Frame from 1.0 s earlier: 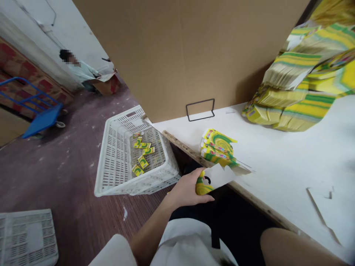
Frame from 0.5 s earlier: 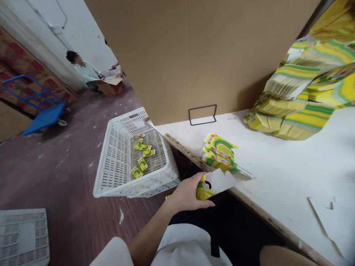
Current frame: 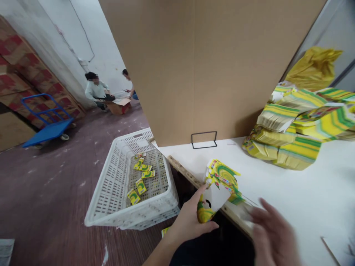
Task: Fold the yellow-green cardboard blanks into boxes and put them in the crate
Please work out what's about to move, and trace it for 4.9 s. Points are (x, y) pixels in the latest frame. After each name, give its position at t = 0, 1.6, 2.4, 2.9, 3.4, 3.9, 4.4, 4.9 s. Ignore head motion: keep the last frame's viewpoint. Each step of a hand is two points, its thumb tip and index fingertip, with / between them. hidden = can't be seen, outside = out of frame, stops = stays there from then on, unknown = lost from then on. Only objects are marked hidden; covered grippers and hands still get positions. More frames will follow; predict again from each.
yellow-green cardboard box: (209, 205) (205, 214) (157, 173) hidden hidden hidden hidden hidden
yellow-green cardboard box: (225, 172) (225, 172) (225, 172) (225, 174) (195, 198) (206, 201) (209, 214) (214, 210)
left hand: (218, 232)/(206, 187) (209, 237)/(206, 199) (172, 184)/(153, 169) (199, 193)/(190, 179) (187, 194)/(202, 191) (201, 191)/(203, 191) (218, 257)/(208, 190) (227, 236)/(212, 188)

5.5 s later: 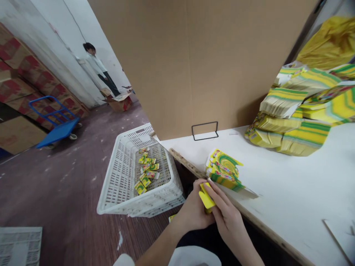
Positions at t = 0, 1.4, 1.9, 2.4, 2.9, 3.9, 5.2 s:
yellow-green cardboard box: (226, 163) (224, 165) (227, 164) (189, 188) (210, 196) (213, 200) (192, 183)
left hand: (220, 216)/(211, 185) (176, 174)/(176, 172) (191, 178)/(195, 175) (180, 183)/(192, 179) (180, 187)/(194, 170) (221, 213)/(211, 182) (195, 191)/(185, 170)
right hand: (212, 203)/(204, 186) (231, 173)/(235, 171) (231, 173)/(237, 174) (196, 205)/(200, 192) (230, 201)/(219, 199) (222, 205)/(212, 186) (218, 193)/(224, 174)

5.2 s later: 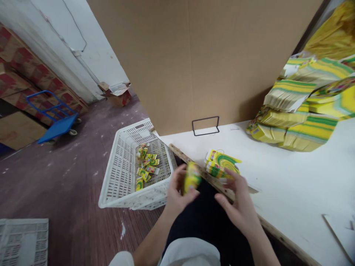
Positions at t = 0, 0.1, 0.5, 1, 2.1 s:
yellow-green cardboard box: (192, 179) (165, 172) hidden hidden hidden
yellow-green cardboard box: (226, 163) (226, 163) (227, 161) (200, 182) (200, 188)
left hand: (195, 186)/(185, 166) (163, 176)/(168, 164) (190, 174)/(193, 173) (193, 186)/(201, 174) (198, 185)/(200, 173)
right hand: (218, 189)/(225, 170) (226, 180)/(233, 167) (232, 168)/(237, 168) (213, 188)/(218, 192) (205, 193)/(210, 191)

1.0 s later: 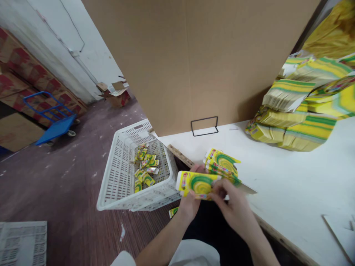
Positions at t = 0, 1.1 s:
right hand: (212, 190)/(217, 194) (204, 195)/(209, 193)

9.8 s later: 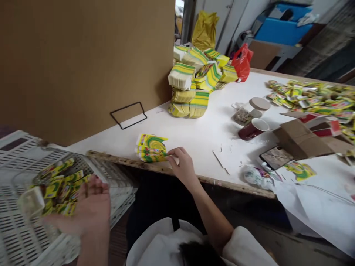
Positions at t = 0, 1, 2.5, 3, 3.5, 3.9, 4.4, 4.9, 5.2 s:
yellow-green cardboard box: (155, 146) (129, 184) (144, 180) (145, 192) (157, 189) (155, 187) (149, 185) (149, 187) (124, 182)
left hand: (43, 214)/(90, 179) (114, 184)/(131, 169) (132, 180)/(139, 175) (112, 212)/(122, 165) (163, 200)/(155, 169) (161, 200)/(151, 170) (156, 199)/(145, 170) (154, 199)/(144, 172) (122, 196)/(109, 176)
right hand: (167, 155)/(166, 154) (145, 189)/(149, 191) (147, 188)/(148, 185) (160, 184)/(149, 186) (158, 176)/(155, 162) (156, 185)/(152, 169) (160, 185)/(153, 181) (156, 187)/(152, 186) (153, 175)/(153, 158)

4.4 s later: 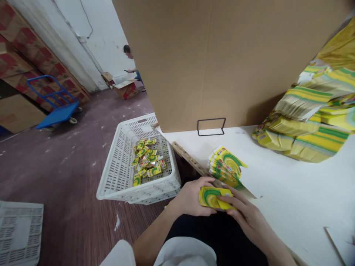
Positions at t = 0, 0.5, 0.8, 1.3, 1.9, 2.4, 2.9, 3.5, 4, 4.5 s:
yellow-green cardboard box: (215, 198) (215, 199) (201, 180) hidden hidden hidden hidden hidden hidden hidden
yellow-green cardboard box: (231, 162) (231, 162) (231, 162) (229, 162) (198, 182) (212, 186) (211, 202) (220, 196) (222, 208) (216, 196)
left hand: (219, 216)/(217, 181) (218, 215)/(216, 182) (199, 190)/(191, 167) (193, 172)/(192, 169) (190, 179)/(202, 172) (204, 185)/(206, 176) (220, 227)/(215, 181) (230, 221)/(221, 181) (226, 228)/(225, 193) (221, 213)/(218, 187)
right hand: (227, 207)/(218, 196) (222, 205)/(217, 200) (225, 192)/(228, 175) (235, 173)/(239, 171) (211, 193)/(214, 190) (213, 196)/(214, 190) (220, 206)/(212, 201) (247, 196)/(242, 182) (226, 199)/(221, 181) (225, 201)/(222, 182)

